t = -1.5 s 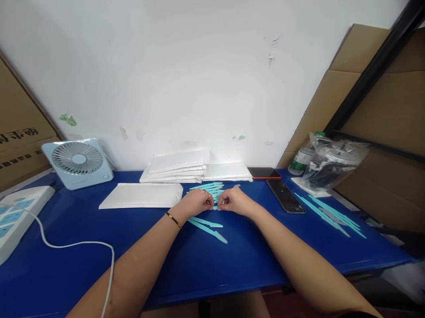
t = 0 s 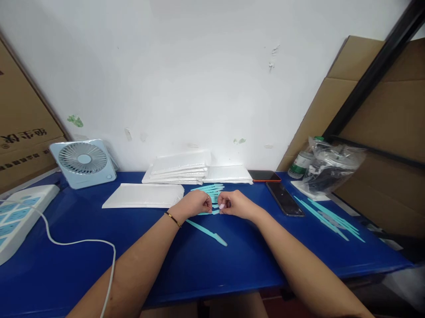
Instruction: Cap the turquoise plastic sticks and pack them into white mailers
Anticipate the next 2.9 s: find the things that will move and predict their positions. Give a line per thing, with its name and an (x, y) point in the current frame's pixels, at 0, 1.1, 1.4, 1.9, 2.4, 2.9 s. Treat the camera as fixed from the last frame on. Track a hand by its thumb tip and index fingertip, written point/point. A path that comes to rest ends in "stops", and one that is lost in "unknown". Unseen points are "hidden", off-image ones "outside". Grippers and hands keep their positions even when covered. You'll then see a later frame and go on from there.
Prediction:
bunch of turquoise plastic sticks: (211, 191) (212, 205) (213, 203) (211, 194) (212, 193) (219, 188)
left hand: (211, 210)/(210, 209) (210, 211)/(210, 206) (211, 206)/(213, 196) (187, 170)/(199, 166) (206, 184)/(204, 167) (160, 193)/(169, 184)
right hand: (221, 214)/(220, 207) (223, 212)/(219, 205) (221, 206)/(218, 199) (220, 201)/(224, 202) (217, 203)/(219, 203) (226, 197)/(227, 198)

